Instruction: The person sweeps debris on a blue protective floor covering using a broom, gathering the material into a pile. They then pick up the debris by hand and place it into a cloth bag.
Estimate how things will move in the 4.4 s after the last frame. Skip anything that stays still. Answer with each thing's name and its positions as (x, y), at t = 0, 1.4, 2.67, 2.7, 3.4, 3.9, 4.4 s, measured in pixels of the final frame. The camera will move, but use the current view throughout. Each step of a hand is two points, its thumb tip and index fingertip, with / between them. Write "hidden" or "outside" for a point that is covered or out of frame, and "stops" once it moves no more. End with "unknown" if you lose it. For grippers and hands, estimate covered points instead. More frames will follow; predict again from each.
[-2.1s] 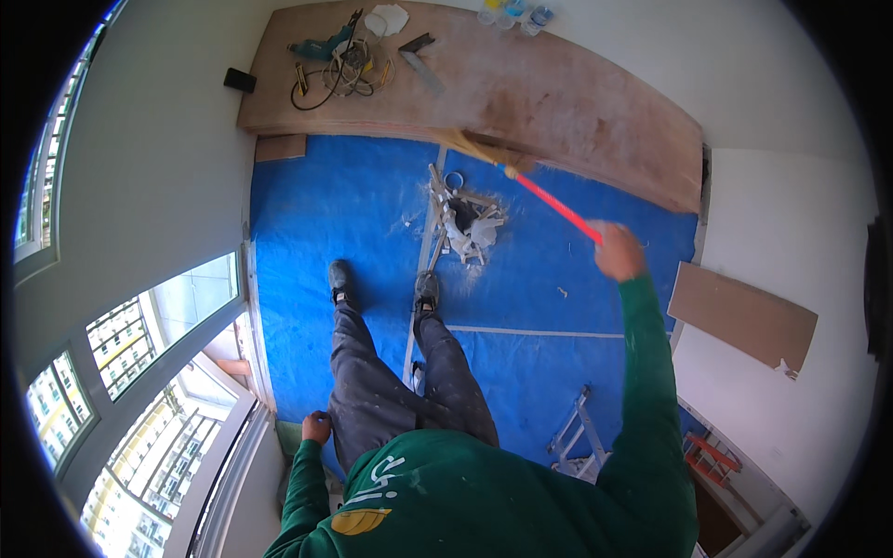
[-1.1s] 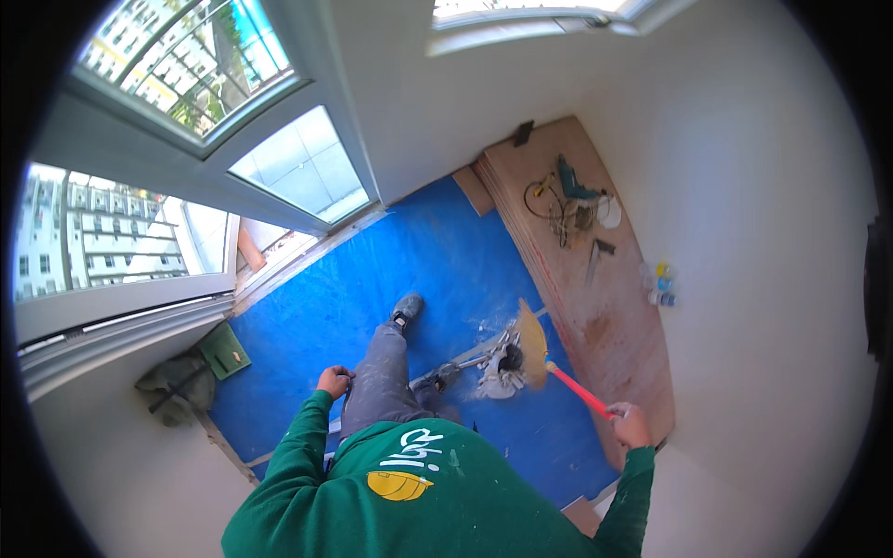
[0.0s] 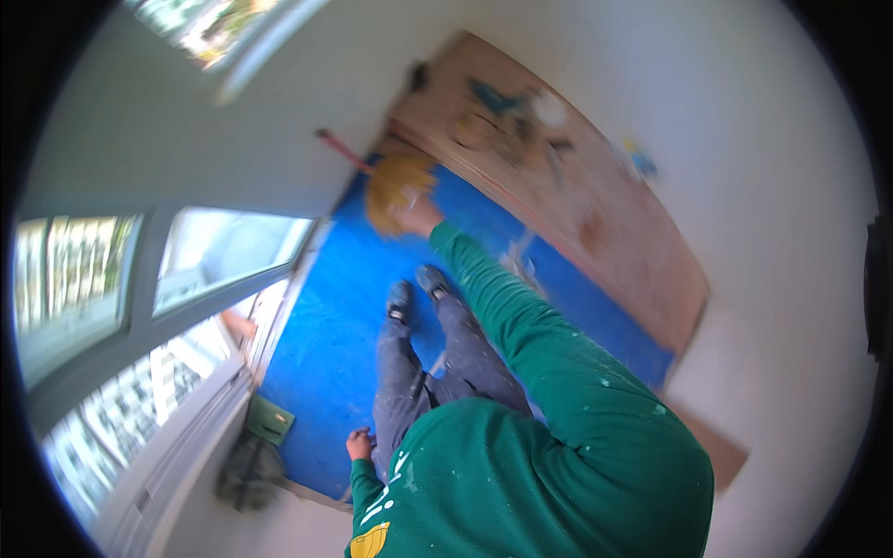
bundle of scrap strips and black plastic: (516, 259) (516, 259) (532, 308) (533, 308) (611, 390) (582, 501) outside
crumpled white plastic bag: (518, 320) (518, 320) (479, 327) (481, 326) (467, 291) stops
left hand: (364, 431)/(367, 426) (507, 268)/(483, 279) (518, 293)/(515, 302) (520, 293)/(518, 302) (593, 307)/(581, 306) (574, 269)/(554, 265) (499, 401)/(480, 392)
right hand: (391, 210)/(411, 190) (526, 326)/(508, 325) (505, 305)/(506, 305) (505, 307)/(508, 306) (565, 366)/(564, 360) (543, 421)/(546, 420) (413, 526)/(419, 539)

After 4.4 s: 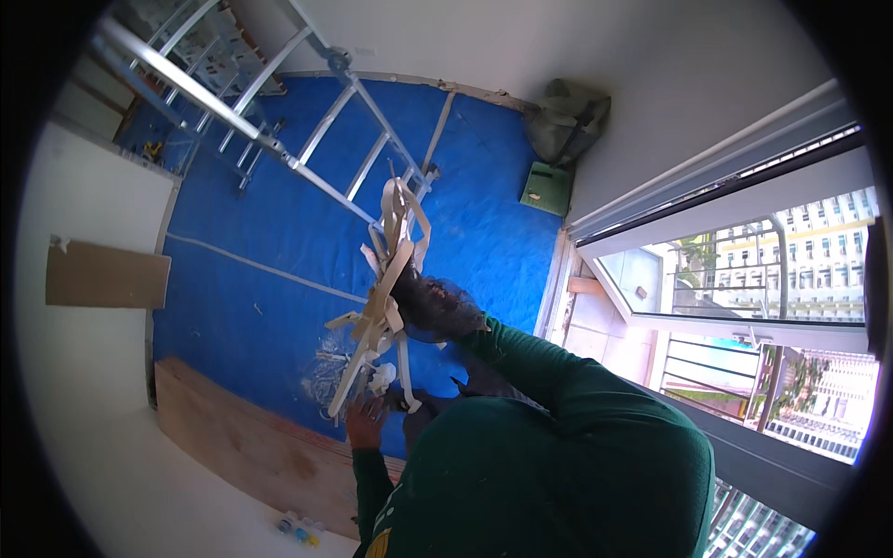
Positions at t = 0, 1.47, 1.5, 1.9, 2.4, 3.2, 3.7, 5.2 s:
bundle of scrap strips and black plastic: (398, 290) (627, 123) (627, 125) (625, 137) (619, 133) (633, 100) (630, 79) (586, 100)
green woven sack: (567, 121) (567, 121) (567, 121) (567, 121) (567, 121) (584, 107) (578, 104) (567, 124)
left hand: (349, 401)/(365, 390) (469, 106)/(476, 104) (475, 105)/(483, 103) (530, 104)/(540, 106) (546, 122)/(550, 123) (569, 70)/(579, 62) (566, 66)/(576, 54) (593, 67)/(596, 51)
right hand: (410, 299)/(397, 277) (611, 115)/(624, 113) (612, 115)/(623, 115) (633, 139)/(629, 135) (631, 146)/(623, 133) (649, 108)/(644, 101) (631, 75)/(638, 82) (576, 116)/(581, 125)

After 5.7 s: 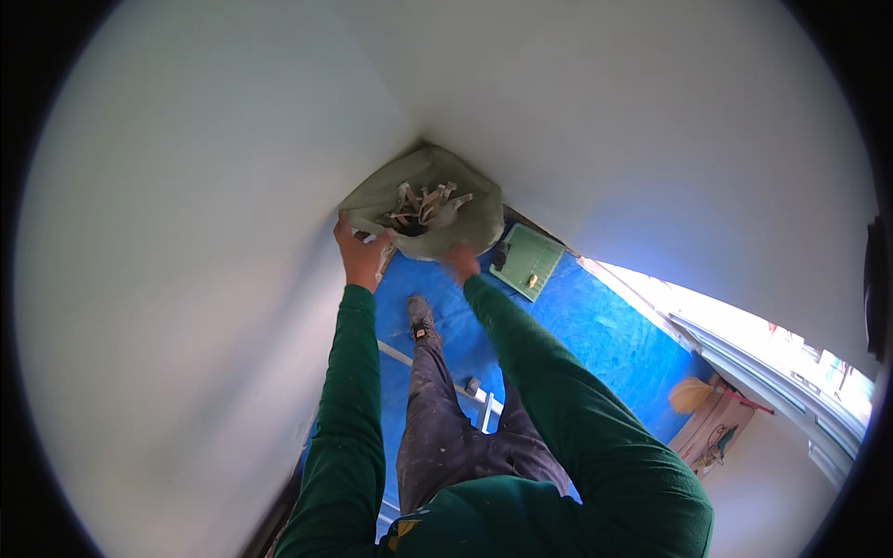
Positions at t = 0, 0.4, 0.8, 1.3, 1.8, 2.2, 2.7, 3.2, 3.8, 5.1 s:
left hand: (390, 230)/(349, 206) (356, 251)/(346, 232) (387, 344)/(389, 323) (568, 337)/(576, 308) (643, 398)/(649, 378) (692, 403)/(698, 386) (704, 471)/(713, 471) (668, 499)/(671, 502) (687, 488)/(690, 484) (687, 487)/(691, 483)
right hand: (440, 268)/(443, 257) (533, 416)/(535, 405) (469, 509)/(470, 509) (493, 487)/(488, 484) (518, 507)/(516, 507) (543, 503)/(541, 502) (586, 517)/(585, 515) (590, 492)/(588, 489) (585, 472)/(576, 472) (610, 474)/(612, 475)

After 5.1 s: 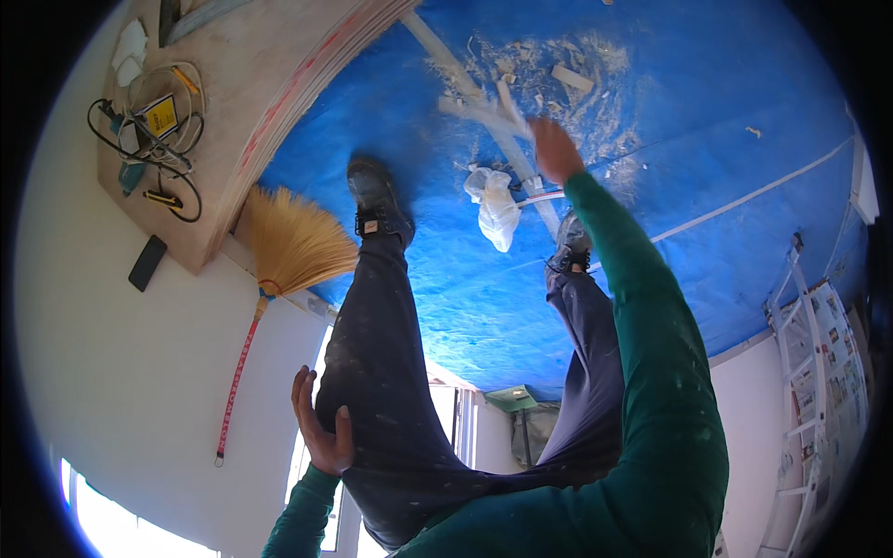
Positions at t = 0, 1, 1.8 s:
bunch of scrap strips with tape ring: (505, 117) (614, 116) (482, 194)
left hand: (342, 409)/(309, 375) (364, 406)/(335, 372) (371, 404)/(340, 370)
right hand: (540, 142)/(532, 122) (615, 141)/(627, 133) (497, 217)/(507, 203)

